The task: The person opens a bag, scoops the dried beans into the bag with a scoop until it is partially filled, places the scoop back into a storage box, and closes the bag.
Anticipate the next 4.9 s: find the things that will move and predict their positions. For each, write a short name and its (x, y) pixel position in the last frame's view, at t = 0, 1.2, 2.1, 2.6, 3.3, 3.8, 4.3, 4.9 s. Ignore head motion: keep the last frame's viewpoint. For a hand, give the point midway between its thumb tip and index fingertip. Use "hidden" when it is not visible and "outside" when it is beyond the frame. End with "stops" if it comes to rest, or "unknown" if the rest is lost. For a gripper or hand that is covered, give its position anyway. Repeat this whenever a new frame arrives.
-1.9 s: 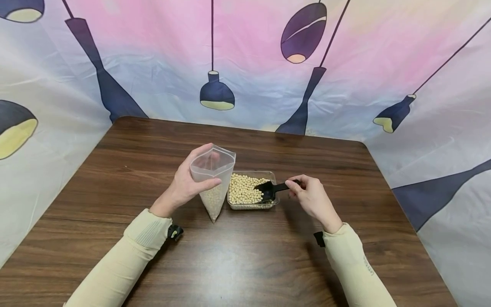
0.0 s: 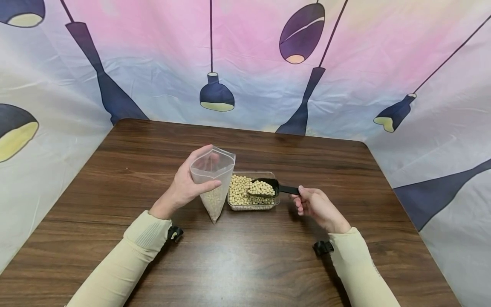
black plastic scoop: (269, 188) (272, 155) (250, 148) (250, 149) (252, 146) (251, 143) stops
right hand: (290, 193) (298, 161) (280, 150) (279, 150) (281, 146) (280, 145) stops

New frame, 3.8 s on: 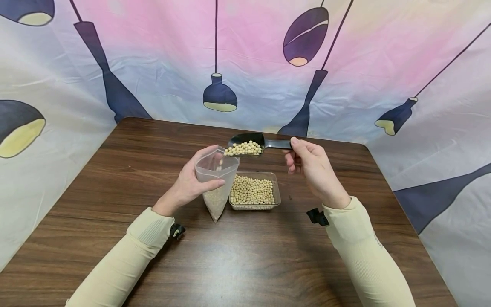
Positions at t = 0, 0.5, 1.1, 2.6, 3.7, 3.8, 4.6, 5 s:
black plastic scoop: (254, 143) (253, 142) (255, 140) (280, 141) (269, 181) (269, 181) (260, 188) (261, 187)
right hand: (282, 145) (282, 144) (285, 143) (305, 143) (284, 174) (284, 176) (276, 191) (277, 188)

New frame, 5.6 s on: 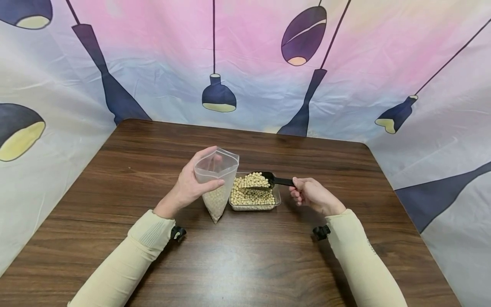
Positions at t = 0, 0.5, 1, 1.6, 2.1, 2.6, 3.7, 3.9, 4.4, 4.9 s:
black plastic scoop: (263, 181) (275, 166) (272, 152) (258, 141) (256, 143) (257, 142) (261, 139) (260, 139) (261, 136) (262, 134)
right hand: (286, 185) (297, 174) (298, 161) (289, 150) (289, 149) (290, 147) (294, 144) (295, 144) (296, 141) (297, 139)

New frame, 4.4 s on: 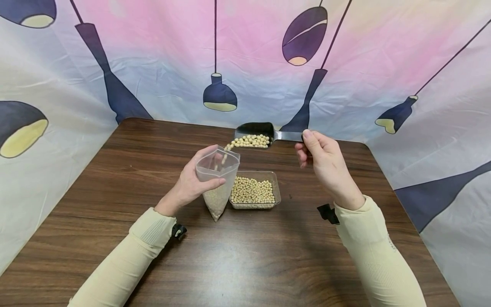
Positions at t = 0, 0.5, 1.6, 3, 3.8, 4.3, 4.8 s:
black plastic scoop: (261, 135) (262, 133) (260, 131) (272, 187) (257, 191) (257, 190) (258, 184)
right hand: (296, 140) (297, 138) (296, 137) (286, 179) (275, 194) (276, 191) (282, 188)

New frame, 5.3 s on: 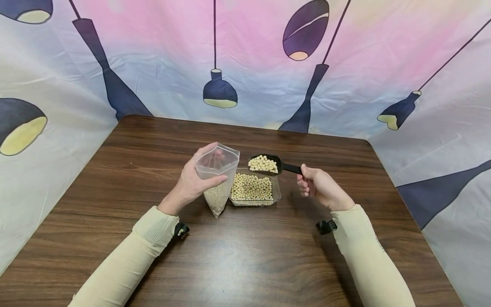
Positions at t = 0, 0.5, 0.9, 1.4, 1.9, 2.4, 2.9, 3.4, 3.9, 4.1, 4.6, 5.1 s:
black plastic scoop: (271, 165) (273, 143) (266, 133) (254, 133) (256, 131) (259, 127) (261, 124) (261, 121) (262, 118) (261, 118) (255, 133) (276, 171)
right hand: (295, 172) (302, 153) (298, 143) (287, 139) (289, 136) (294, 131) (297, 128) (298, 126) (299, 123) (298, 124) (291, 134) (290, 162)

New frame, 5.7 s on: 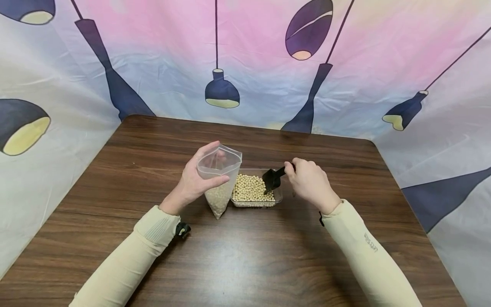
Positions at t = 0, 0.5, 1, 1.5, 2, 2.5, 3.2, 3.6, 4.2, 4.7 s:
black plastic scoop: (273, 178) (264, 182) (256, 185) (256, 185) (259, 181) (269, 163) (258, 138) (256, 136) (257, 133) (256, 131)
right hand: (285, 171) (283, 176) (273, 185) (274, 185) (282, 183) (293, 170) (290, 145) (289, 141) (290, 137) (290, 136)

